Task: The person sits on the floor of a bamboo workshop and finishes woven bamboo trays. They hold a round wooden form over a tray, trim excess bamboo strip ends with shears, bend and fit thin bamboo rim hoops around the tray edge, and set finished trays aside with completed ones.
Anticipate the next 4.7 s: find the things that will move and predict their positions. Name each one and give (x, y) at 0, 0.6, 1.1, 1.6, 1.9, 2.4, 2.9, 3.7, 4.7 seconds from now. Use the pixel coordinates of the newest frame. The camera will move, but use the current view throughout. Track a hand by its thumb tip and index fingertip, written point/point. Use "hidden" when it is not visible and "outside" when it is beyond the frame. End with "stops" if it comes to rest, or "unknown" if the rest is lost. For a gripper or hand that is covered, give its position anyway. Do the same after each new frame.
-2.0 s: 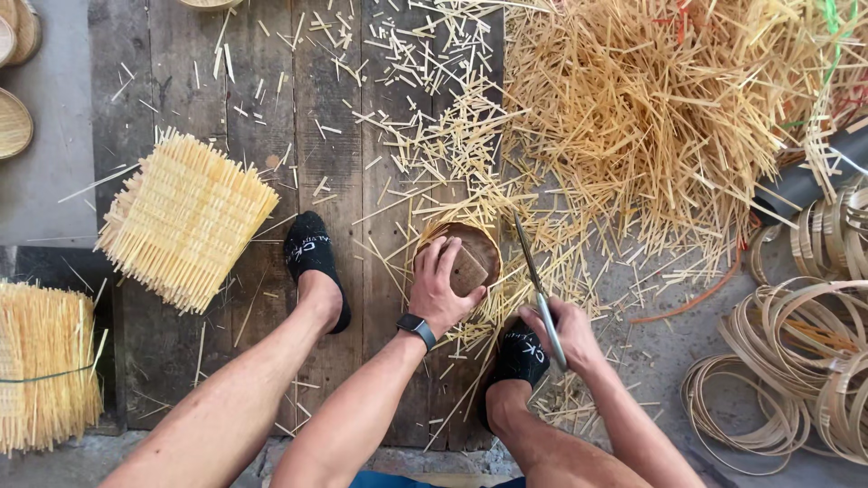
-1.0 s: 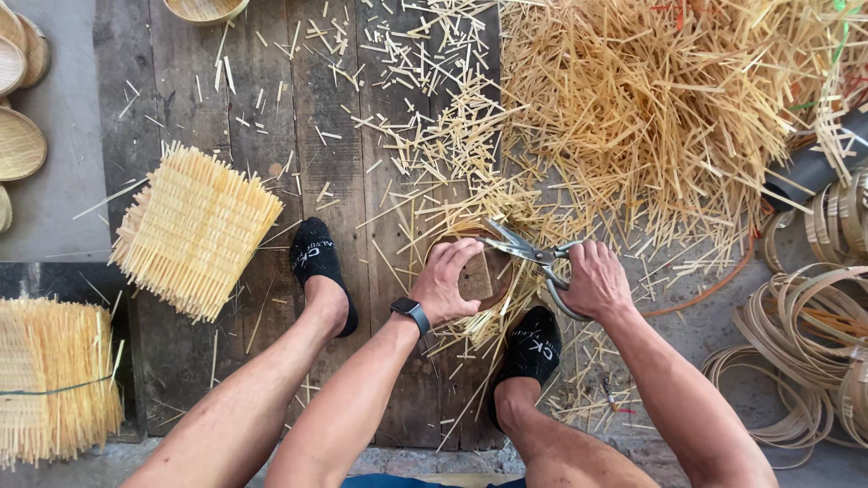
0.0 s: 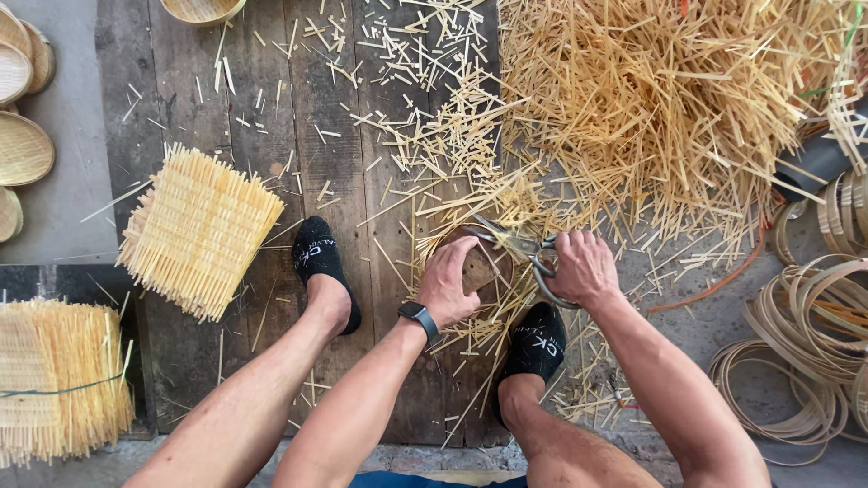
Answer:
large metal shears: (529, 252) (539, 253) (531, 251) (522, 246) (532, 247) (518, 239) (520, 242) (575, 206) (575, 206)
left hand: (475, 291)/(474, 239) (480, 287)/(444, 231) (476, 286)/(458, 231) (483, 281)/(449, 231) (473, 277)/(441, 228) (468, 289)/(470, 235) (443, 288)/(486, 254) (481, 229)/(474, 221) (435, 262)/(444, 256)
right hand: (546, 266)/(572, 248) (557, 265)/(570, 256) (538, 266)/(564, 245) (534, 268)/(559, 246) (541, 264)/(568, 248) (533, 260)/(559, 240) (545, 259)/(558, 242) (502, 253)/(508, 253) (498, 271)/(495, 275)

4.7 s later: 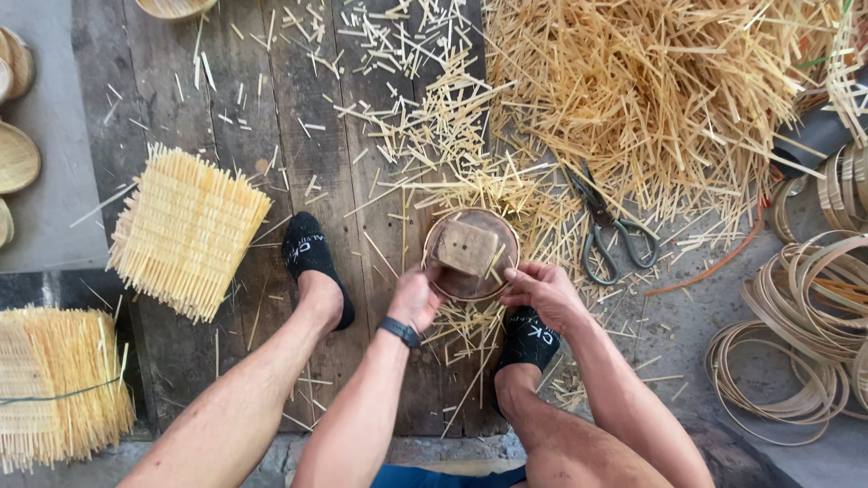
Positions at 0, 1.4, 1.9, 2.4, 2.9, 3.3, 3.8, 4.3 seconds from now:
round wooden form with block handle: (471, 252) (533, 232) (497, 232) (446, 229) (448, 219) (446, 211) (443, 205) (440, 202)
round woven bamboo tray: (471, 255) (428, 242) hidden hidden hidden hidden hidden hidden
woven bamboo mat for a tray: (190, 233) (190, 233) (190, 233) (190, 233) (181, 193) (182, 180) (195, 168) (236, 192)
left hand: (439, 262)/(448, 256) (412, 190)/(410, 197) (459, 205)/(462, 233) (307, 194)/(281, 165) (225, 222)/(179, 198) (235, 224)/(200, 202) (235, 215)/(237, 208) (203, 162)/(205, 150)
right hand: (507, 270)/(503, 274) (554, 240)/(550, 212) (525, 237)/(515, 220) (473, 244)/(471, 258) (486, 236)/(480, 248) (485, 229)/(479, 238) (482, 224)/(476, 233) (505, 203)/(493, 206)

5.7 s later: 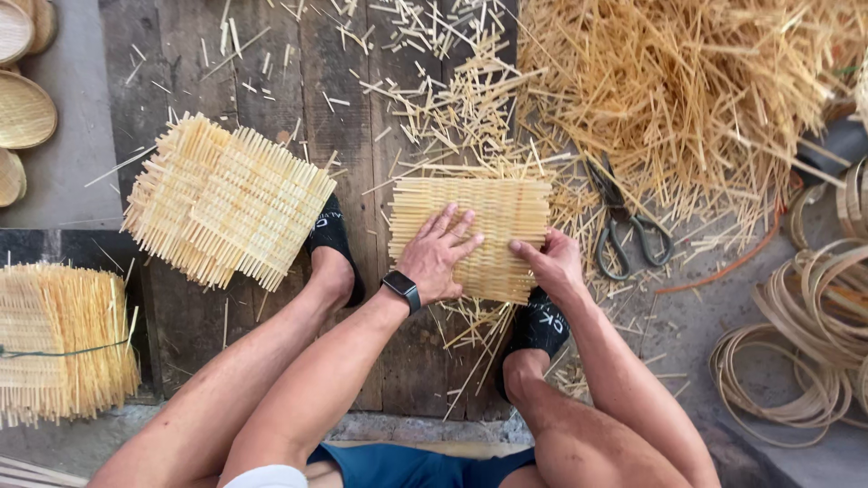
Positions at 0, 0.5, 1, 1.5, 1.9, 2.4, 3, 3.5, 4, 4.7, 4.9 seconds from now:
woven bamboo mat for a tray: (471, 237) (449, 238) (450, 218) (455, 209) (465, 203) (459, 186) stops
bunch of thin bamboo hoops: (781, 384) (781, 384) (691, 323) (671, 284) (667, 261) stops
thin bamboo rim hoop: hidden hidden hidden (675, 275) (731, 175) (540, 242) (523, 261) (501, 193) (452, 168) (455, 190) (455, 190)
left hand: (456, 290)/(482, 235) (437, 296)/(462, 245) (441, 277)/(465, 225) (447, 266)/(471, 215) (488, 231)/(485, 184) (499, 180)/(516, 179) (484, 147)/(481, 196) (449, 112)/(439, 146) (384, 107)/(402, 123) (416, 180)/(409, 174) (414, 182)/(406, 175)
right hand: (513, 244)/(517, 232) (665, 303)/(691, 305) (631, 314)/(634, 308) (688, 293)/(725, 292) (716, 252)/(704, 246) (560, 185)/(571, 164) (502, 192)/(515, 167) (563, 119)/(548, 158) (520, 146)/(514, 144) (500, 181)/(506, 171) (500, 182)/(503, 176)

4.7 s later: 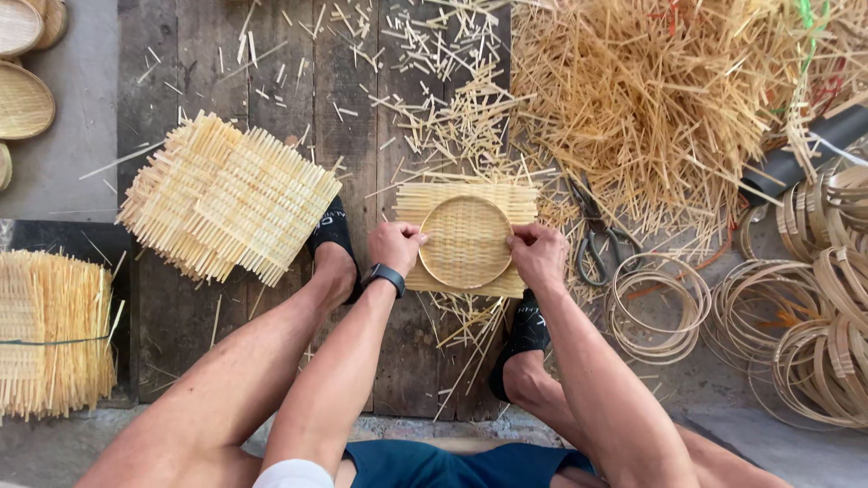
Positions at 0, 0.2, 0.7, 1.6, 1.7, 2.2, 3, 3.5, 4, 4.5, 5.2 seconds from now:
large metal shears: (594, 224) (594, 224) (594, 224) (594, 224) (594, 224) (594, 224) (594, 224) (594, 224) (594, 224) (602, 238) (565, 282)
left hand: (427, 232)/(420, 226) (425, 234)/(416, 227) (423, 233)/(418, 227) (471, 198)/(472, 187) (467, 196)/(471, 189) (470, 203)/(471, 194) (471, 212)/(473, 198) (471, 196)/(466, 202) (487, 227)/(478, 203) (475, 268)/(455, 231) (486, 272)/(475, 200)
right hand: (510, 237)/(514, 227) (509, 237)/(511, 231) (508, 238)/(514, 229) (433, 286)/(447, 226) (434, 286)/(445, 226) (440, 295)/(445, 239) (445, 280)/(444, 244) (478, 192)/(478, 193) (598, 226)/(601, 215) (590, 273)/(624, 244) (553, 280)/(574, 287)

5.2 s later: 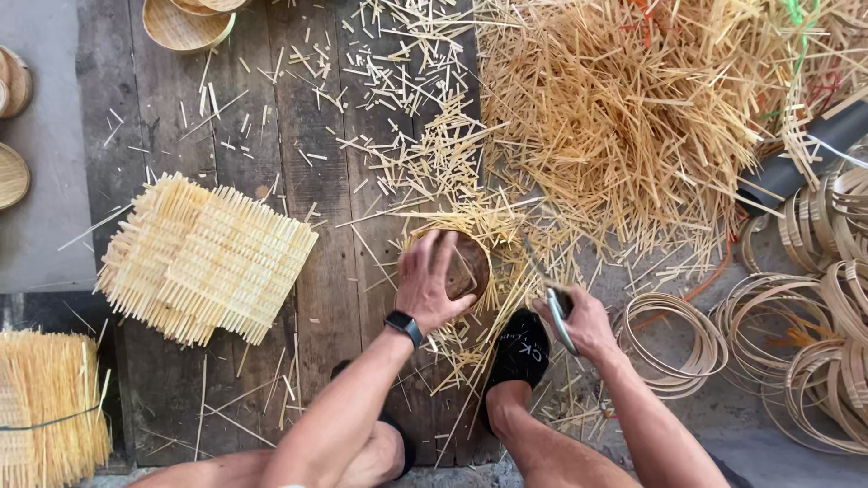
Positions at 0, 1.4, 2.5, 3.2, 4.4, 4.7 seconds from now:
large metal shears: (553, 298) (529, 265) (526, 261) (523, 265) (513, 259) (513, 262)
woven bamboo mat for a tray: (454, 259) (453, 270) (450, 271) stops
left hand: (469, 302)/(448, 235) (476, 297)/(439, 246) (471, 298)/(423, 242) (451, 313)/(441, 244) (441, 301)/(473, 256) (468, 304)/(474, 262)
right hand: (537, 304)/(559, 308) (539, 280)/(563, 265) (542, 272)/(560, 259) (546, 279)/(554, 267) (535, 277)/(547, 263) (525, 284)/(548, 262)

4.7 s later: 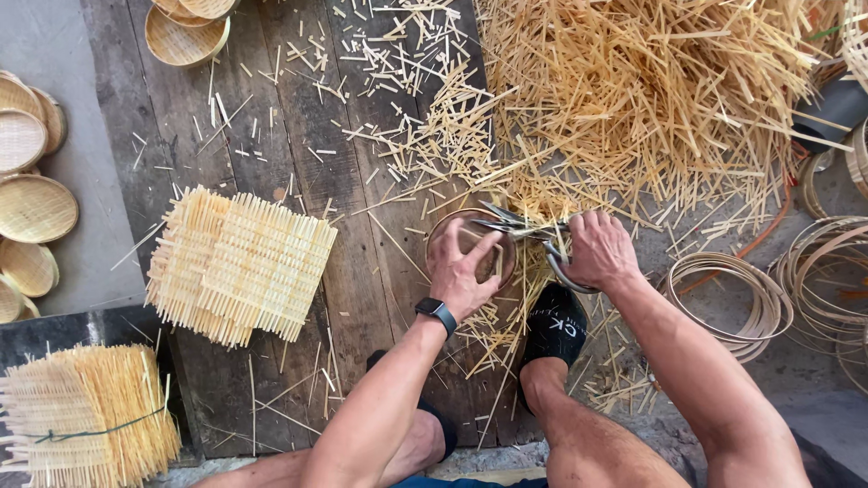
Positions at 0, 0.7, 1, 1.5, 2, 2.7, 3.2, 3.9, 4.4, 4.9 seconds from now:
large metal shears: (542, 233) (614, 203) stops
round wooden form with block handle: (471, 252) (470, 259) (487, 267) (487, 267) (487, 267) (483, 253) (477, 248) (513, 280) (533, 285) (483, 256)
woven bamboo mat for a tray: (471, 252) (469, 260) (488, 266) (485, 260) (484, 265) (484, 255) (478, 248) (450, 258) (374, 15) hidden
thin bamboo rim hoop: hidden (471, 258) (488, 264) (485, 260) (484, 265) (484, 255) (478, 248) (450, 258) (374, 15) hidden
left hand: (498, 281)/(500, 237) (458, 212)/(452, 211) (493, 219)/(484, 213) (490, 213)/(482, 205) (487, 210)/(480, 202) (441, 253)/(449, 248) (455, 266)/(456, 267) (419, 212)/(419, 233) (387, 123)/(405, 125) (447, 225)/(447, 219)
right hand: (558, 254)/(581, 228) (581, 248)/(615, 216) (518, 252)/(521, 253) (516, 244)/(521, 245) (515, 246)/(526, 241) (521, 265)/(520, 264) (521, 261)/(519, 260) (519, 278)/(516, 266) (547, 281)/(538, 275) (524, 231)/(514, 237)

